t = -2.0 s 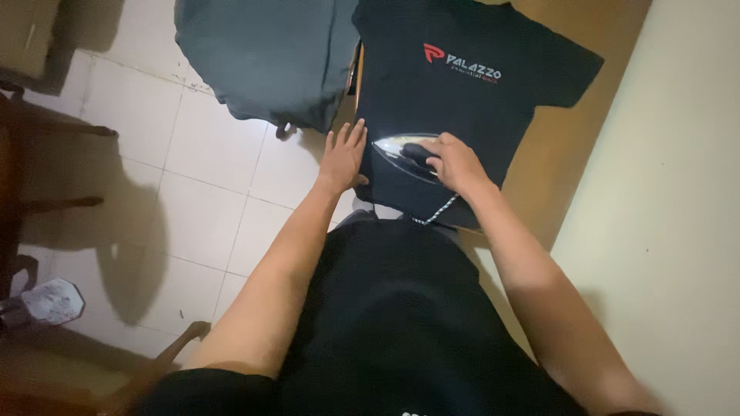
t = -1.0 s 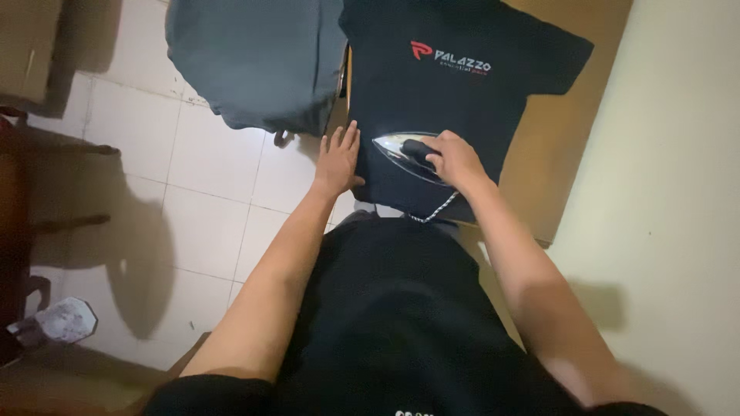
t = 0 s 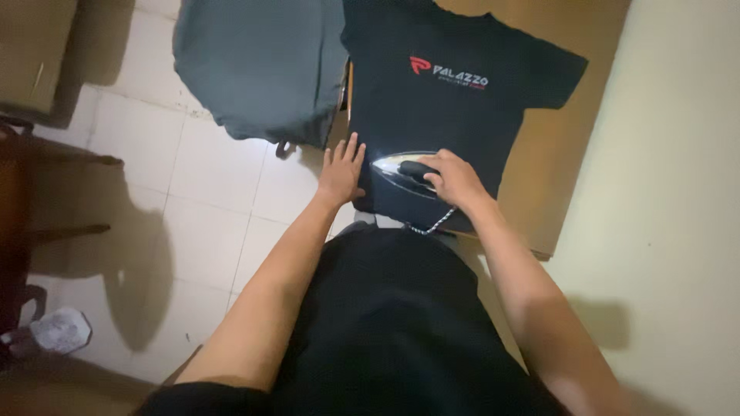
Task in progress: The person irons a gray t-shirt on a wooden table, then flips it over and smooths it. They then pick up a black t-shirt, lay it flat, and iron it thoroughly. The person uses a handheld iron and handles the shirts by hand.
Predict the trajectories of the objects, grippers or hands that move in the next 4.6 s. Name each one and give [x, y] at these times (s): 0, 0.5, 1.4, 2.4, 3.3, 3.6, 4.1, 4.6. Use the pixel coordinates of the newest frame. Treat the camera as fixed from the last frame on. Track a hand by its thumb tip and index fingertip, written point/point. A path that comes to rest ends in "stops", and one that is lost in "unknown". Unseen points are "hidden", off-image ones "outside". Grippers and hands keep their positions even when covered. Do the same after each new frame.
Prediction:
silver clothes iron with dark handle and braided cord: [412, 172] [414, 179] [413, 184] [427, 168] [414, 163] [411, 165] [426, 173] [431, 178]
left hand: [361, 196]/[362, 144] [361, 195]/[362, 144] [358, 198]/[362, 152] [363, 182]/[365, 159] [356, 157]/[373, 134] [355, 159]/[372, 137] [366, 161]/[383, 141] [381, 160]/[385, 144]
right hand: [426, 179]/[417, 162] [423, 186]/[411, 165] [421, 188]/[413, 166] [430, 177]/[440, 160] [411, 163]/[428, 167] [408, 168]/[426, 172] [424, 172]/[441, 180] [432, 176]/[447, 187]

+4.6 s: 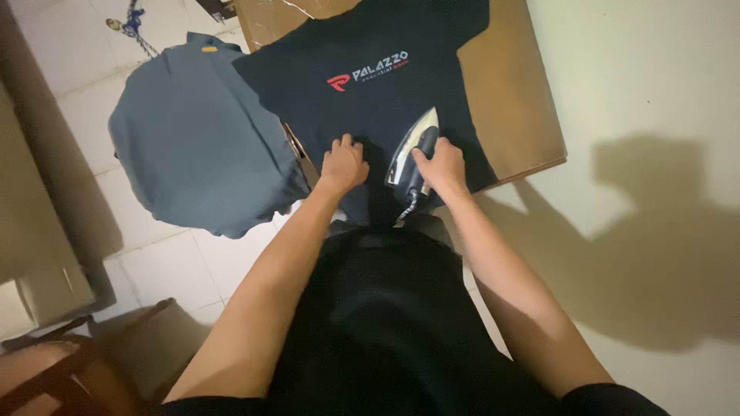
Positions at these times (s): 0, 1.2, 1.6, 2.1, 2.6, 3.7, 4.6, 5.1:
silver clothes iron with dark handle and braided cord: [415, 151] [431, 135] [434, 142] [436, 144] [441, 145] [444, 153] [449, 155] [452, 162]
left hand: [366, 166]/[361, 150] [439, 141]/[428, 131] [439, 144]/[426, 132] [445, 148]/[434, 135] [449, 150]/[437, 137] [451, 159]/[439, 145] [456, 163]/[447, 147] [459, 169]/[450, 152]
right hand: [415, 150]/[434, 150] [458, 140]/[466, 132] [466, 147]/[471, 141] [467, 139]/[474, 137] [471, 147]/[479, 148] [473, 152]/[474, 147] stops

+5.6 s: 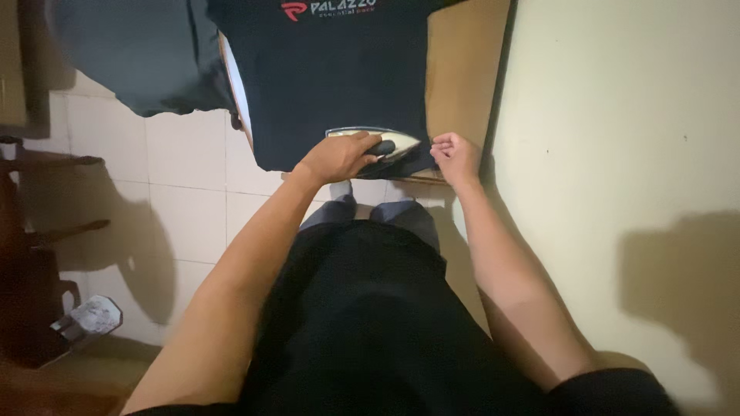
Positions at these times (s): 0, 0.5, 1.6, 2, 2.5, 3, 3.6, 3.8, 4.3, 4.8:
silver clothes iron with dark handle and braided cord: [375, 148] [375, 149] [378, 138] [382, 130] [380, 121] [384, 116] [377, 112] [384, 116] [381, 118] [382, 88]
left hand: [375, 160]/[380, 138] [377, 162]/[382, 139] [381, 145]/[381, 123] [384, 134]/[381, 111] [387, 126]/[380, 105] [392, 125]/[384, 106] [389, 120]/[379, 103] [390, 123]/[382, 104] [390, 124]/[380, 106] [387, 101]/[383, 95]
right hand: [434, 150]/[436, 143] [433, 149]/[435, 140] [432, 156]/[436, 142] [429, 156]/[435, 129] [431, 156]/[435, 129] [425, 133]/[429, 106] [430, 141]/[436, 125] [429, 142]/[435, 124] [431, 143]/[433, 120] [401, 104]/[405, 100]

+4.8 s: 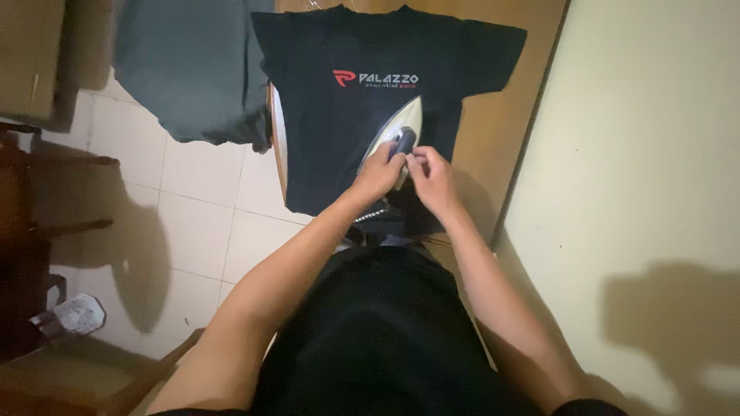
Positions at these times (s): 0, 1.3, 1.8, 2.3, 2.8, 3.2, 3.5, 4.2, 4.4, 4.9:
silver clothes iron with dark handle and braided cord: [397, 141] [344, 88] [264, 114] [374, 95] [412, 55] [421, 39] [430, 36] [428, 31] [434, 21] [422, 31]
left hand: [400, 155]/[397, 146] [328, 220]/[329, 220] [250, 196]/[253, 195] [309, 144]/[312, 142] [373, 62]/[378, 22] [383, 51]/[389, 6] [383, 51]/[390, 5] [384, 47]/[390, 0] stops
right hand: [412, 158]/[415, 153] [347, 101]/[368, 89] [271, 120]/[286, 102] [378, 94]/[400, 81] [417, 47]/[440, 36] [426, 39]/[454, 5] [433, 39]/[462, 7] [431, 33]/[457, 3] [431, 22]/outside [430, 29]/outside

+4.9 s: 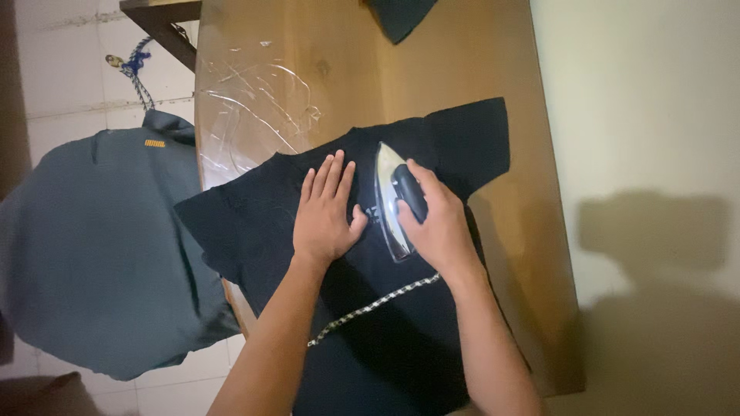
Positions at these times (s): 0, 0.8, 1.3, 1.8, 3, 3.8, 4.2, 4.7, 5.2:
silver clothes iron with dark handle and braided cord: [398, 201] [417, 190] [393, 199] [412, 183] [412, 171] [412, 176] [412, 164] [416, 172] [424, 153]
left hand: [358, 209]/[349, 163] [355, 208]/[346, 163] [352, 209]/[343, 162] [348, 205]/[340, 166] [425, 162]/[405, 143] [421, 170]/[408, 146] [423, 156]/[406, 134] [427, 164]/[415, 141] [438, 145]/[422, 123]
right hand: [406, 197]/[420, 156] [416, 191]/[440, 153] [398, 196]/[413, 153] [412, 177]/[440, 143] [470, 175]/[489, 144] [466, 183]/[479, 155] [450, 192]/[482, 153] stops

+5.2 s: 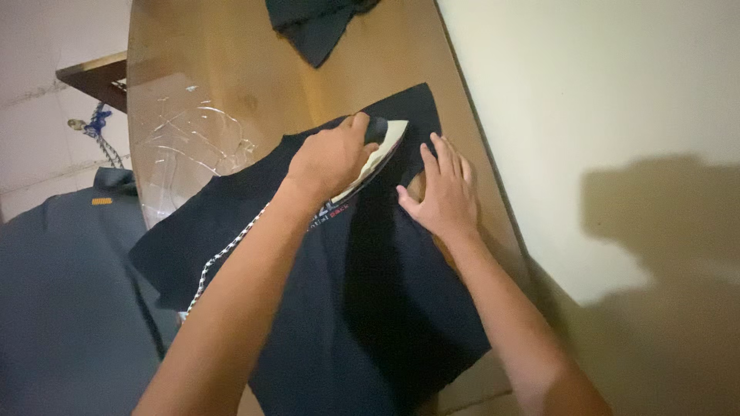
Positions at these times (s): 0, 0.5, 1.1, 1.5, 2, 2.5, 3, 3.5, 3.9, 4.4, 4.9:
silver clothes iron with dark handle and braided cord: [364, 156] [367, 147] [366, 144] [373, 155] [370, 150] [365, 148] [339, 156] [321, 190] [306, 224] [240, 241] [239, 233]
left hand: [375, 146]/[357, 128] [377, 139]/[359, 121] [377, 137]/[360, 118] [378, 148]/[369, 125] [378, 145]/[366, 124] [374, 143]/[359, 121] [349, 155]/[327, 135] [327, 206]/[320, 176] [250, 255]/[242, 231] [213, 258]/[177, 231] [218, 261]/[181, 231]
right hand: [402, 189]/[426, 144] [404, 188]/[424, 139] [404, 186]/[425, 139] [405, 184]/[435, 136] [409, 182]/[434, 136] [412, 179]/[432, 136] [412, 172]/[428, 133] [340, 200]/[338, 194] [319, 225]/[320, 215] [232, 228]/[238, 204] [237, 224]/[240, 198]

